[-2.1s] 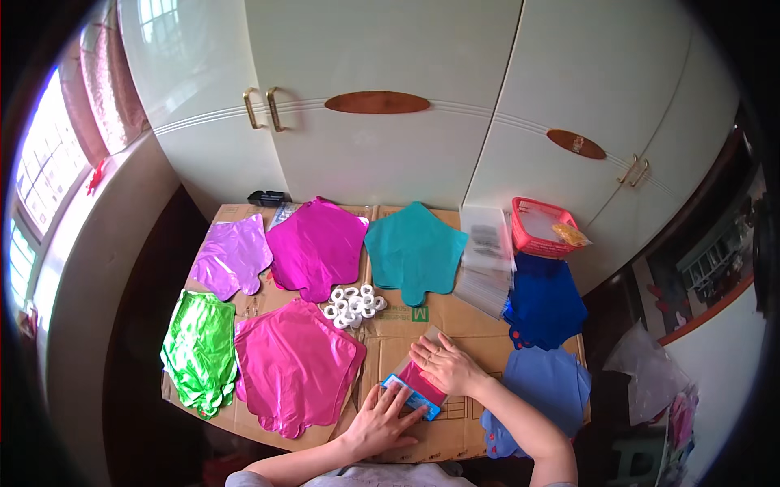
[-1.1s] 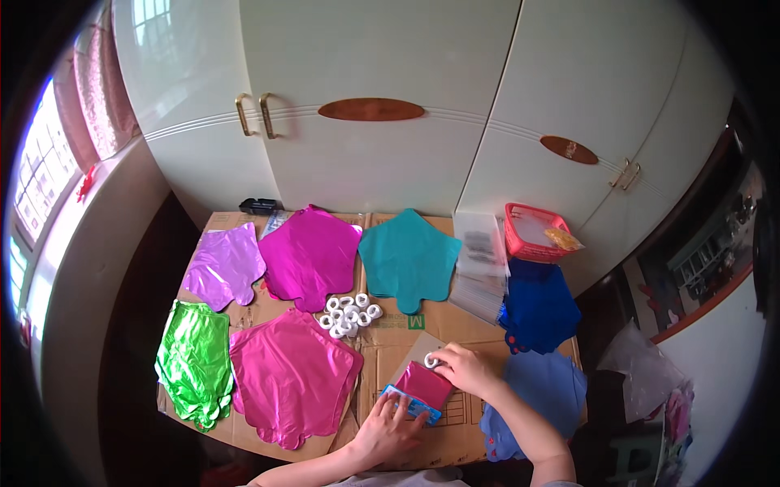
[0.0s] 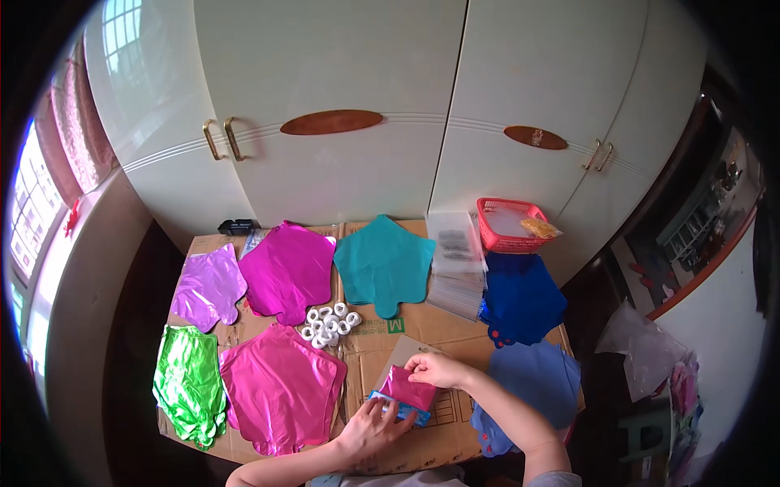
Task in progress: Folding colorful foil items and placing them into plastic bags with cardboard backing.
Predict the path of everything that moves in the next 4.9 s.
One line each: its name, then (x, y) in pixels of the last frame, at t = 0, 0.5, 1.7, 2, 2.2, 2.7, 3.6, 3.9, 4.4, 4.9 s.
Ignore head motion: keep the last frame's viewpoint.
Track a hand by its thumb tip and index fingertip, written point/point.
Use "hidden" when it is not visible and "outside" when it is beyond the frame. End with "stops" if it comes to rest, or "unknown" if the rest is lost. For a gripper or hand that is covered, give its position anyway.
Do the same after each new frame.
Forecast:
folded pink foil balloon: (407, 388) (403, 391) (409, 384) (412, 385) (405, 384) (401, 374) (407, 394) (404, 398) (389, 402) (389, 398)
cardboard backing card with blue edge: (408, 376) (404, 390) (411, 375) (413, 375) (406, 375) (407, 364) (411, 383) (406, 387) (397, 380) (393, 387)
clear plastic bag: (455, 296) (455, 296) (451, 291) (456, 271) (451, 296) (441, 353) (427, 352) stops
left hand: (394, 426)/(414, 411) (394, 423)/(410, 409) (395, 415)/(402, 401) (396, 414)/(403, 402) (392, 416)/(399, 403) (388, 405)/(393, 395) (387, 420)/(397, 413) (383, 423)/(392, 417) stops
right hand: (407, 381)/(404, 375) (388, 377)/(373, 357) (452, 282)/(454, 279) (469, 271)/(476, 268) (458, 319)/(455, 312) (457, 364)/(458, 353) (440, 354)/(434, 348) (426, 359)/(423, 354) (396, 396)/(388, 386) (397, 385)/(394, 368)

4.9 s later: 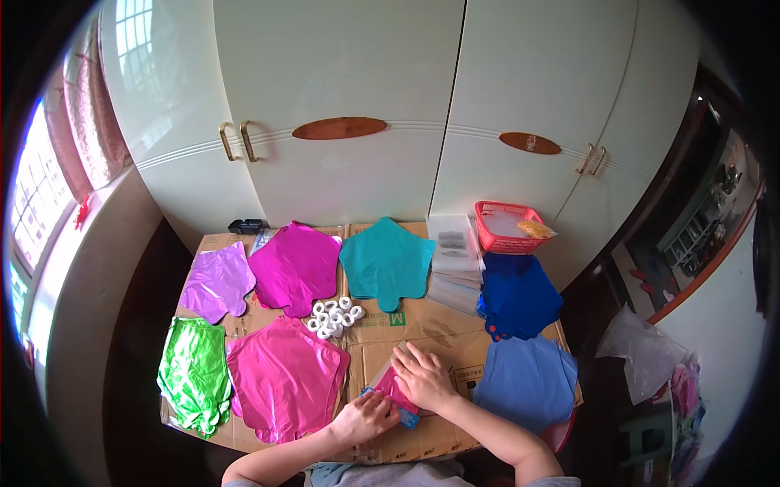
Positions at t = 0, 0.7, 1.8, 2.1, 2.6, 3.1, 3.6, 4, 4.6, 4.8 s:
folded pink foil balloon: (391, 388) (404, 391) (404, 386) (405, 383) (407, 379) (404, 365) (422, 359) (429, 354) (415, 365) (413, 360)
cardboard backing card with blue edge: (395, 377) (407, 380) (406, 376) (408, 375) (410, 370) (417, 355) (425, 352) (431, 343) (418, 351) (415, 347)
left hand: (384, 416)/(392, 408) (385, 417)/(392, 410) (385, 410)/(392, 404) (387, 408)/(395, 401) (394, 405)/(402, 397) (401, 393)/(407, 385) (407, 389)/(414, 376) (405, 392)/(416, 378) (379, 379)/(385, 378) (378, 378)/(382, 380)
right hand: (399, 376)/(396, 360) (424, 364)/(427, 351) (422, 364)/(422, 366) (431, 368)/(431, 369) (421, 362)/(419, 359) (414, 363)/(412, 361) (450, 369)/(449, 355) (433, 381)/(427, 370) stops

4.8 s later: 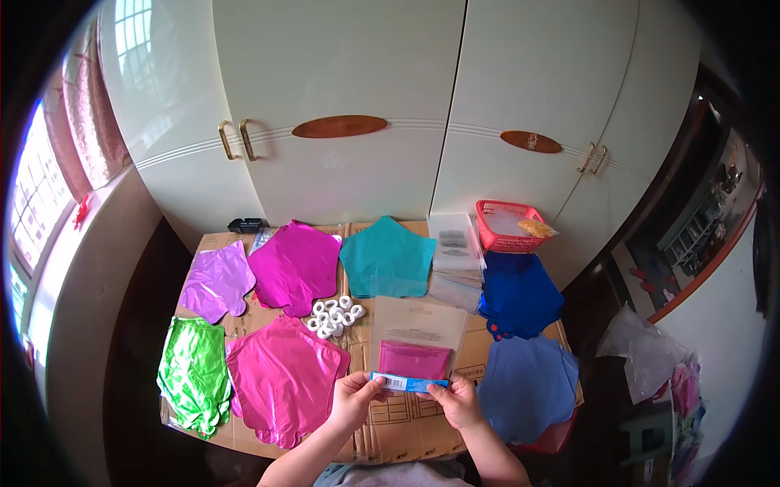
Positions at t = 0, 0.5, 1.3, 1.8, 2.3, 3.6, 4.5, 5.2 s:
folded pink foil balloon: (414, 359) (408, 357) (398, 361) (397, 354) (400, 362) (380, 392) (399, 374) (411, 366)
cardboard backing card with blue edge: (416, 347) (410, 340) (398, 343) (396, 339) (406, 345) (392, 382) (404, 367) (416, 357)
clear plastic bag: (417, 337) (411, 333) (398, 340) (396, 335) (406, 343) (394, 383) (402, 369) (416, 357)
clear plastic bag: hidden hidden hidden hidden hidden (416, 382) (424, 374) (452, 291)
left hand: (378, 377)/(383, 379) (375, 377)/(378, 380) (391, 388)/(388, 377) (389, 384)/(384, 377) (385, 385)/(388, 380) (353, 401)/(357, 397) (370, 390)/(368, 382) (416, 430)/(421, 396)
right hand: (430, 384)/(426, 374) (426, 380)/(423, 372) (428, 374)/(421, 367) (422, 383)/(417, 382) (409, 392)/(409, 389) (445, 367)/(440, 364) (444, 350)/(442, 354) (463, 305)/(466, 303)

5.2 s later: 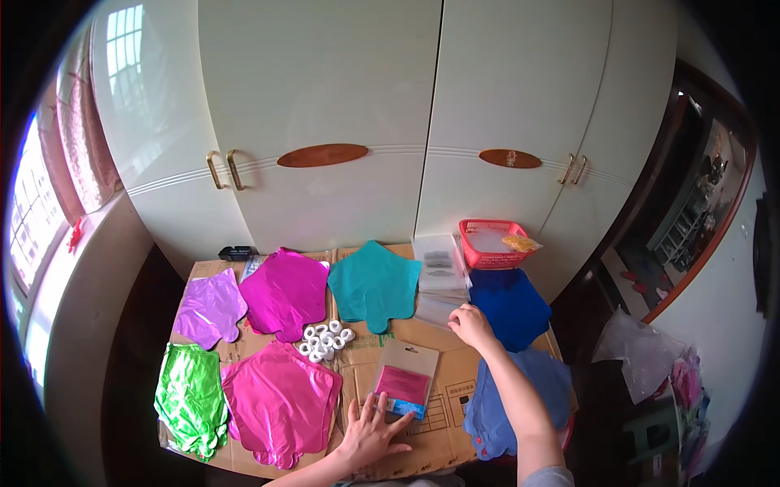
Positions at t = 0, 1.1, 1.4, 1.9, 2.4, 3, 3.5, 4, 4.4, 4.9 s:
folded pink foil balloon: (402, 385) (401, 381) (400, 382) (388, 384) (387, 385) (388, 383) (386, 384) stops
left hand: (411, 446)/(414, 413) (354, 440)/(361, 420) (363, 449)/(376, 429) (367, 419)/(368, 409) (367, 418)/(363, 410) (377, 409)/(371, 400) (417, 432)/(419, 425) (419, 428)/(416, 425) (399, 424)/(401, 418) (344, 404)/(348, 398)
right hand: (451, 323)/(453, 320) (398, 414)/(396, 395) (399, 410)/(398, 398) (394, 403)/(390, 378) (394, 402)/(390, 376) (397, 401)/(390, 377) stops

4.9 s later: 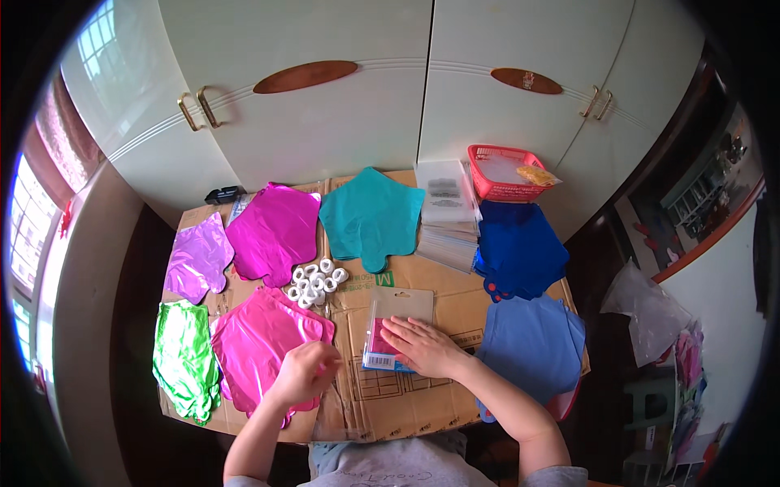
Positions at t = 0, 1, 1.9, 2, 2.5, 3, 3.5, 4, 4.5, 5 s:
folded pink foil balloon: (383, 338) (396, 336) (394, 333) (396, 334) (407, 330) (424, 344) (623, 359) hidden hidden hidden
cardboard backing card with blue edge: (399, 326) (397, 328) (393, 322) (394, 321) (407, 316) (425, 330) (632, 353) hidden hidden hidden
clear plastic bag: (399, 326) (397, 328) (393, 322) (394, 321) (407, 316) (425, 330) (632, 353) hidden hidden hidden
left hand: (334, 359)/(337, 352) (361, 365)/(358, 363) (374, 357)/(367, 354) (374, 358)/(370, 360) (358, 355)/(369, 359) (382, 371)/(382, 366) (337, 363)/(349, 359) (321, 391)/(328, 387) (252, 452)/(253, 454) (285, 463)/(287, 465)
right hand: (396, 358)/(384, 329) (406, 370)/(414, 362) (406, 357)/(409, 342) (410, 357)/(406, 352) (434, 352)/(417, 348) (450, 367)/(434, 364) (613, 383)/(614, 379) (574, 381)/(579, 378) (401, 354)/(395, 346) (251, 405)/(254, 398)

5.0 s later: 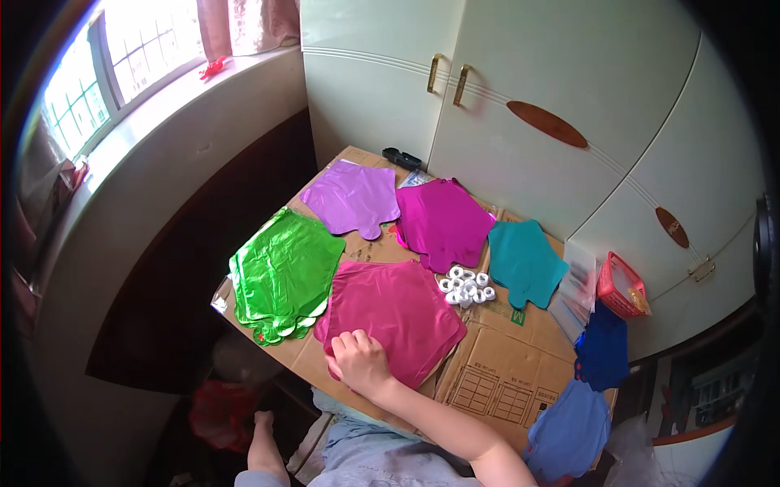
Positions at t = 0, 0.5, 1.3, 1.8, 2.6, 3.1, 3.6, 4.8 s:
pink star foil balloon: (390, 323) (385, 321) (400, 315) (518, 304) (542, 374) (559, 382) stops
light blue star foil balloon: (570, 432) (570, 432) (570, 432) (570, 432) (570, 432) (573, 432) (571, 432) (633, 469)
left hand: (271, 409)/(271, 411) (253, 399)/(264, 404) (351, 334)/(348, 307) (363, 342)/(353, 292) (462, 376)/(481, 361) (498, 389)/(517, 370) (530, 435)/(544, 430) (525, 438)/(566, 415)
right hand: (332, 354)/(342, 350) (335, 350)/(347, 348) (373, 324)/(367, 316) (560, 310)/(548, 285) (472, 413)/(483, 397) (535, 438)/(540, 436) (535, 436)/(540, 442) (657, 466)/(660, 466)

